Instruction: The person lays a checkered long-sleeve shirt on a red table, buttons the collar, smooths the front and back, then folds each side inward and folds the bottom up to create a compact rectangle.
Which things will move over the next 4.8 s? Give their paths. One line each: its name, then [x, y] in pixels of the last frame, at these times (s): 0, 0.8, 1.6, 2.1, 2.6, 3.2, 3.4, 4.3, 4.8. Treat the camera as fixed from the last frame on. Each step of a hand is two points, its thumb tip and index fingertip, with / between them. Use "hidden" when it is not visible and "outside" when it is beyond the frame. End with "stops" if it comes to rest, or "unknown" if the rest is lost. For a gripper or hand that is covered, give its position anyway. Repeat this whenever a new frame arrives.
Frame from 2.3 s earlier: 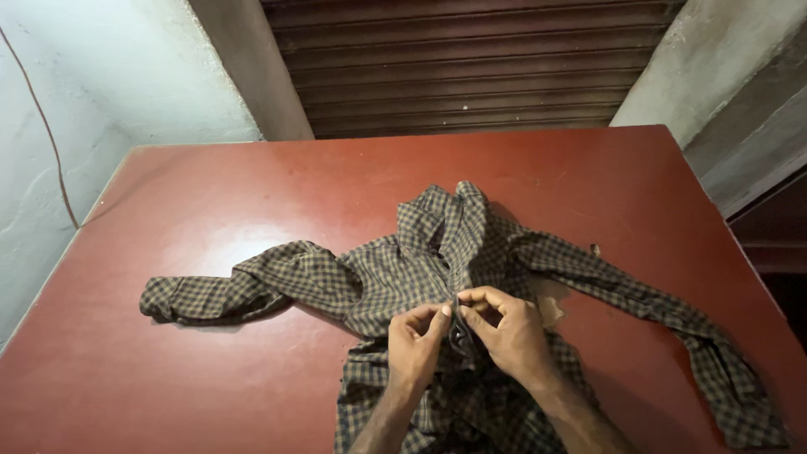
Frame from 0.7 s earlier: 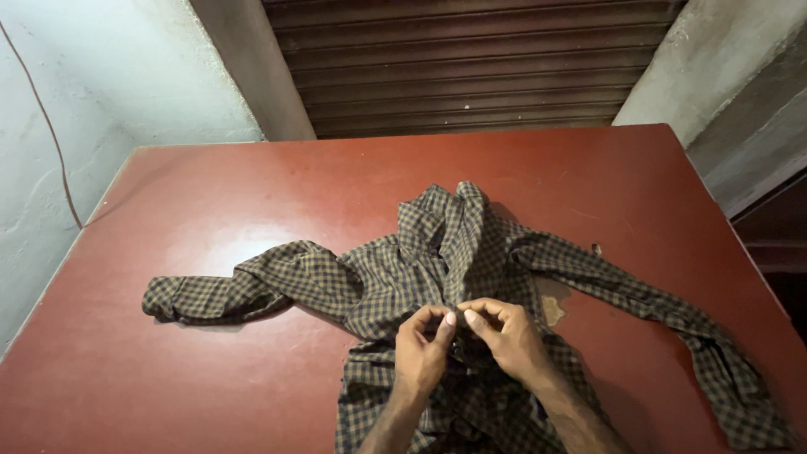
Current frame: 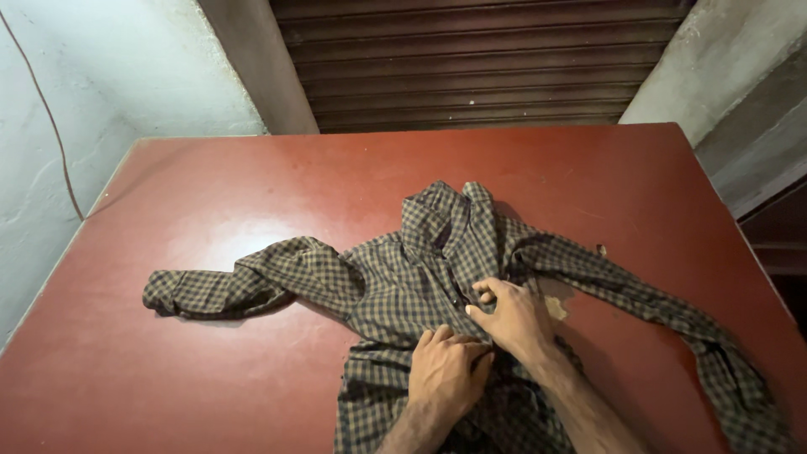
left hand: [491, 361]/[487, 355] [452, 313]/[435, 300] [463, 296]/[458, 287] [455, 297]/[447, 288] [460, 294]/[456, 284] [459, 295]/[458, 285] [459, 294]/[458, 283] [452, 294]/[459, 294] [452, 295]/[458, 298]
right hand: [469, 308]/[480, 285] [480, 292]/[485, 299] [488, 287]/[484, 286] [482, 289]/[482, 279] [476, 291]/[475, 278] [478, 294]/[470, 284] [481, 295]/[468, 284] [465, 305]/[466, 290] [466, 305]/[467, 295]

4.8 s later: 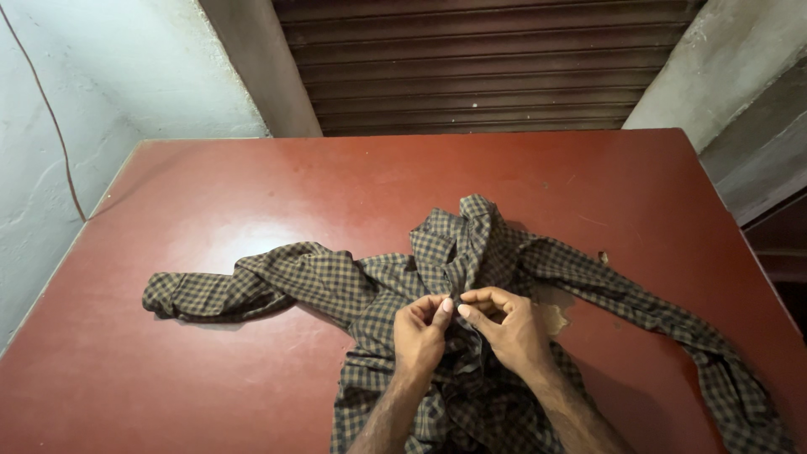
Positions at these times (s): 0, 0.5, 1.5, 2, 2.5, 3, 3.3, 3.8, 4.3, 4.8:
left hand: [450, 300]/[456, 303] [468, 317]/[467, 311] [452, 306]/[436, 290] [447, 307]/[437, 280] [444, 288]/[427, 282] [444, 300]/[423, 304] [457, 304]/[429, 307] [471, 323]/[445, 309] [458, 303]/[437, 303] [465, 315]/[447, 311]
right hand: [464, 310]/[465, 300] [468, 307]/[467, 306] [460, 292]/[461, 269] [464, 287]/[467, 279] [497, 279]/[494, 283] [521, 238]/[516, 245] [504, 240]/[497, 249] [469, 268]/[466, 278] [462, 304]/[453, 288] [461, 314]/[451, 293]

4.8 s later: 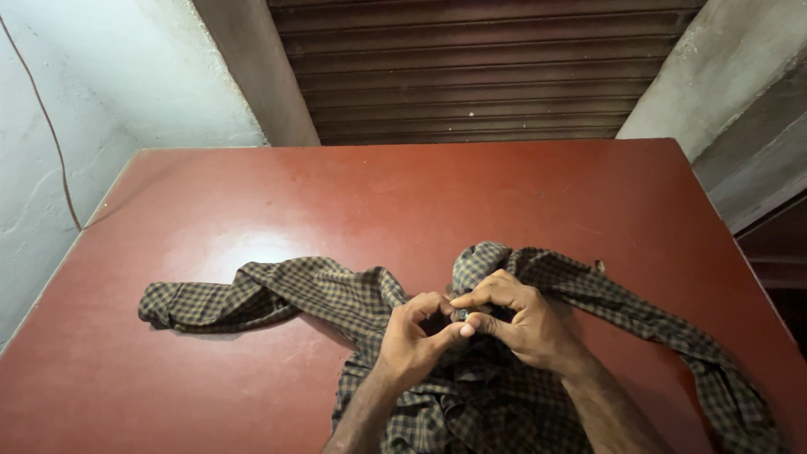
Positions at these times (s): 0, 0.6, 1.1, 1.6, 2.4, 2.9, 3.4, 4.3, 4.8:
left hand: [471, 328]/[453, 324] [461, 313]/[451, 316] [442, 300]/[443, 281] [445, 300]/[448, 287] [454, 305]/[461, 302] [456, 309]/[459, 309] [467, 325]/[459, 305] [466, 321]/[451, 321] [466, 326]/[454, 321]
right hand: [468, 328]/[457, 306] [472, 318]/[479, 312] [467, 339]/[472, 330] [471, 313]/[473, 308] [467, 311]/[476, 304] [470, 321]/[476, 308] [474, 314]/[476, 302] [474, 318]/[476, 307] [476, 322]/[475, 311]

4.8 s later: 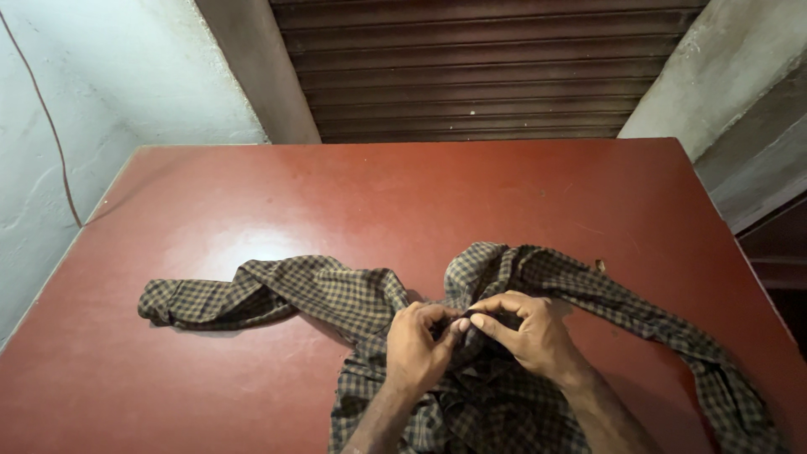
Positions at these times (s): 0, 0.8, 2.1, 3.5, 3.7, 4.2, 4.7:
left hand: [467, 324]/[455, 318] [472, 317]/[463, 316] [479, 322]/[474, 310] [479, 312]/[473, 302] [472, 314]/[469, 305] [463, 310]/[457, 305] [470, 321]/[463, 318]
right hand: [477, 320]/[476, 309] [481, 313]/[481, 302] [482, 304]/[491, 299] [493, 306]/[501, 306] [498, 314]/[494, 309] [479, 318]/[479, 302] [487, 321]/[483, 311]

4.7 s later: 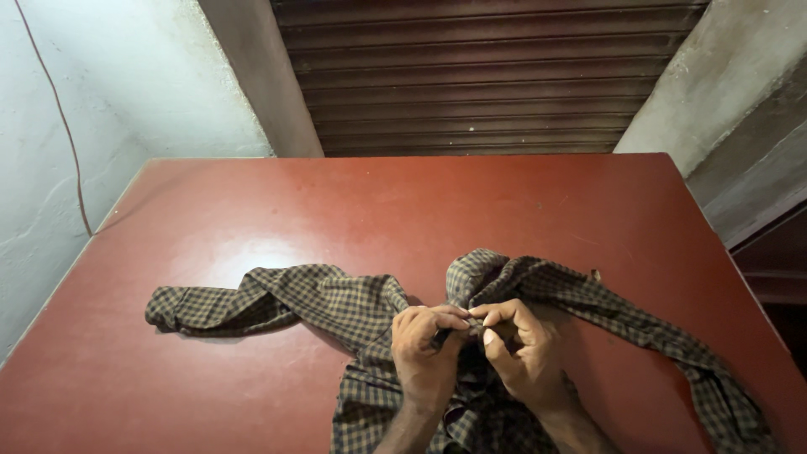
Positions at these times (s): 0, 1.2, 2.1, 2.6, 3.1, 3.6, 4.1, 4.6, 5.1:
left hand: [469, 330]/[461, 327] [459, 336]/[442, 319] [430, 302]/[437, 317] [427, 290]/[426, 296] [431, 296]/[436, 293] [427, 282]/[441, 301] [440, 284]/[458, 295] [433, 287]/[444, 306] [424, 291]/[450, 298]
right hand: [486, 330]/[481, 321] [488, 306]/[490, 298] [505, 310]/[490, 290] [519, 291]/[522, 284] [495, 283]/[492, 287] [514, 274]/[505, 277] [491, 275]/[497, 261] [491, 294]/[489, 295] [503, 292]/[497, 285]

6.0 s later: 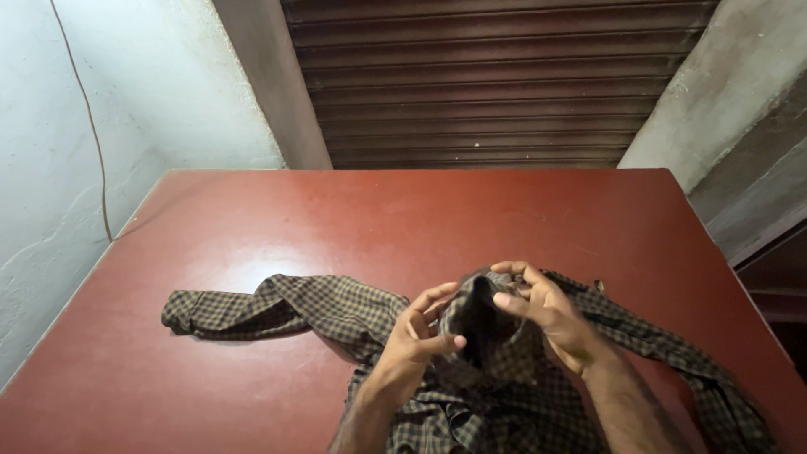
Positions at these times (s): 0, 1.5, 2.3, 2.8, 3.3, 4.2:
left hand: [463, 346]/[458, 288] [446, 336]/[435, 309] [417, 294]/[413, 284] [398, 296]/[395, 290] [415, 307]/[406, 302] [405, 296]/[401, 299]
right hand: [502, 300]/[495, 274] [497, 277]/[501, 263] [474, 306]/[479, 294] [493, 301]/[484, 312] [498, 291]/[493, 286] [477, 315]/[486, 310]

